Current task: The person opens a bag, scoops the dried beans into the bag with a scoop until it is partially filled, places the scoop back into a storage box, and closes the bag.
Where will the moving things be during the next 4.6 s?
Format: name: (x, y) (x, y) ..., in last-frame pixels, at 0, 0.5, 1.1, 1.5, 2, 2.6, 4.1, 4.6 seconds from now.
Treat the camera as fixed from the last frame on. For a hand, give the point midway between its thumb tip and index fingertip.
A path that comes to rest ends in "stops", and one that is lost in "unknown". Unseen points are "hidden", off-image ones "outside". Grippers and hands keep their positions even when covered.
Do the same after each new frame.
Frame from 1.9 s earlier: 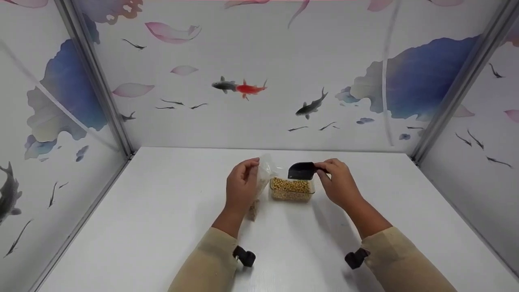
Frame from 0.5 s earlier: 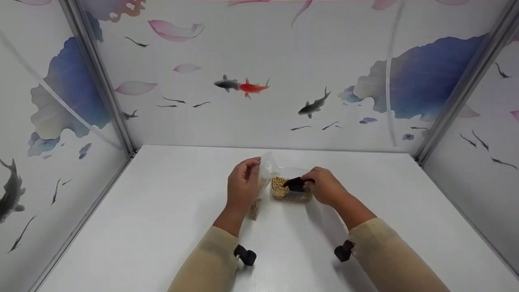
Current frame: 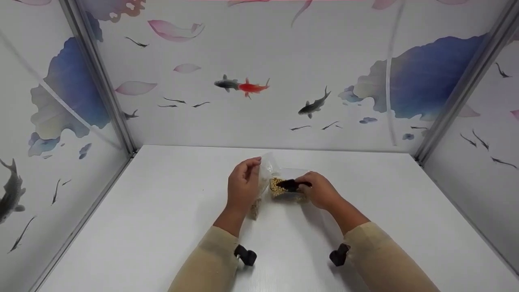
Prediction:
black plastic scoop: (291, 185) (290, 183) (297, 172) (299, 167) (292, 161) (287, 157) (300, 175) (305, 177)
right hand: (300, 184) (303, 181) (312, 174) (314, 167) (309, 160) (300, 158) (314, 174) (317, 176)

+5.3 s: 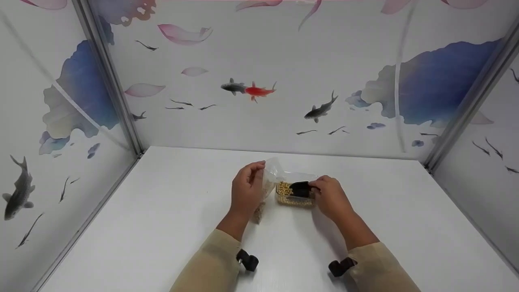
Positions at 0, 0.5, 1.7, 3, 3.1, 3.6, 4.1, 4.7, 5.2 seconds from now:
black plastic scoop: (302, 189) (298, 189) (302, 176) (297, 168) (297, 168) (309, 172) (308, 188) (307, 188) (301, 190)
right hand: (315, 188) (309, 189) (318, 176) (313, 169) (313, 169) (325, 172) (321, 185) (320, 186) (314, 189)

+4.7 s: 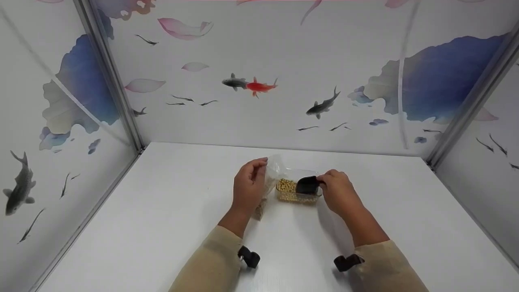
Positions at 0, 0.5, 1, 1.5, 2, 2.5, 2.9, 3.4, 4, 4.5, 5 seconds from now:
black plastic scoop: (309, 185) (303, 187) (299, 186) (296, 186) (299, 180) (306, 172) (306, 161) (296, 159) (302, 157) (312, 164) (308, 175)
right hand: (322, 183) (316, 186) (310, 186) (308, 185) (314, 180) (322, 173) (325, 163) (312, 159) (318, 157) (328, 164) (321, 173)

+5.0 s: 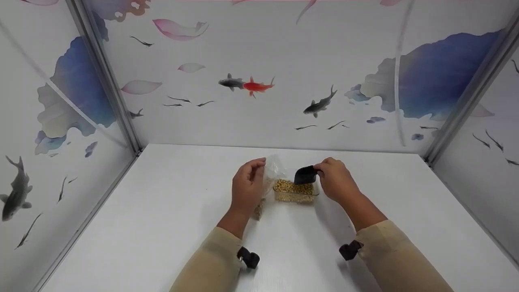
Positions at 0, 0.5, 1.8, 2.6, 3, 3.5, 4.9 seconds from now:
black plastic scoop: (307, 174) (302, 180) (293, 180) (300, 167) (302, 161) (294, 162) (306, 173)
right hand: (320, 172) (313, 175) (304, 177) (317, 168) (320, 164) (311, 163) (322, 172)

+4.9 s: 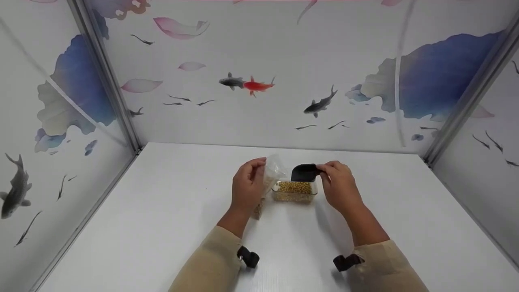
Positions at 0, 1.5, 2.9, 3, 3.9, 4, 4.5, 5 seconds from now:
black plastic scoop: (306, 173) (292, 185) (305, 165) (305, 163) (296, 157) (296, 157) (308, 161) (299, 180)
right hand: (322, 171) (304, 185) (323, 166) (322, 164) (311, 157) (312, 157) (323, 161) (312, 178)

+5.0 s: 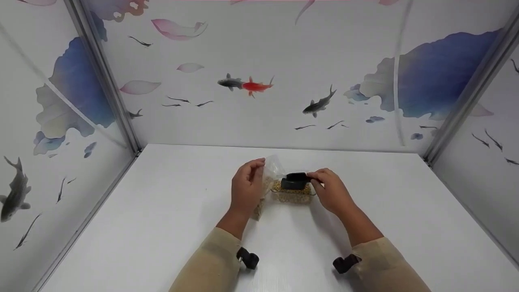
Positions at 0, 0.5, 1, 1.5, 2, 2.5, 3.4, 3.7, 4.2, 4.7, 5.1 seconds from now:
black plastic scoop: (297, 181) (295, 186) (293, 188) (317, 196) stops
clear plastic zip bag: (265, 187) (265, 187) (265, 187) (260, 187) (253, 195) (249, 197) (252, 205) stops
left hand: (267, 166) (267, 166) (266, 167) (259, 167) (254, 174) (242, 167) (243, 177) (243, 177) (242, 177) (249, 178) (256, 181)
right hand: (312, 178) (308, 186) (299, 179) (278, 175) (265, 176) (262, 179) (272, 179) (275, 178) (274, 179) (270, 179) (264, 183)

